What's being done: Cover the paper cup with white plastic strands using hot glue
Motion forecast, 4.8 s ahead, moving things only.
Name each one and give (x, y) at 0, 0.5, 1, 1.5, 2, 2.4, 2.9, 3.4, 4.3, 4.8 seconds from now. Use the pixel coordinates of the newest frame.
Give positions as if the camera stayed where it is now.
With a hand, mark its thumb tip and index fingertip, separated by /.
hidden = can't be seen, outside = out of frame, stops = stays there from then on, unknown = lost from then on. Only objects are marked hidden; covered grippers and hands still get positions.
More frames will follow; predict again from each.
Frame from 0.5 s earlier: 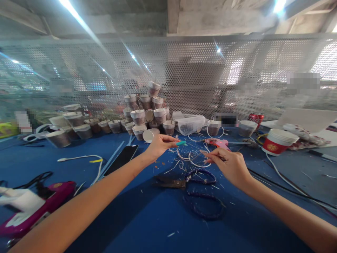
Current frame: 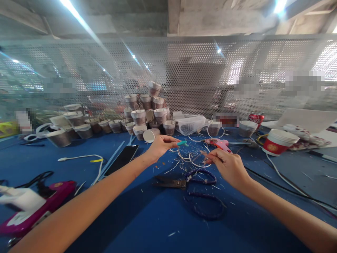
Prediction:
small teal tool: (182, 143) (181, 142) (182, 143) (182, 143) (182, 145) (181, 146) (183, 145) (181, 137) (147, 109) (162, 131)
curled white plastic strand: (199, 160) (199, 160) (199, 160) (199, 160) (199, 160) (199, 161) (199, 161) (200, 159) (222, 149) (195, 136)
left hand: (181, 144)/(180, 143) (181, 143)/(180, 143) (182, 143)/(179, 145) (183, 144)/(179, 145) (182, 147)/(180, 145) (182, 146)/(180, 145) (182, 146)/(181, 144) (182, 140)/(179, 139) (149, 111)/(148, 112) (165, 133)/(163, 134)
right hand: (209, 154)/(207, 159) (210, 154)/(208, 161) (203, 158)/(210, 163) (208, 154)/(208, 159) (211, 154)/(209, 162) (203, 157)/(211, 160) (208, 154)/(210, 161) (205, 153)/(203, 148) (232, 133)/(223, 133) (201, 155)/(208, 134)

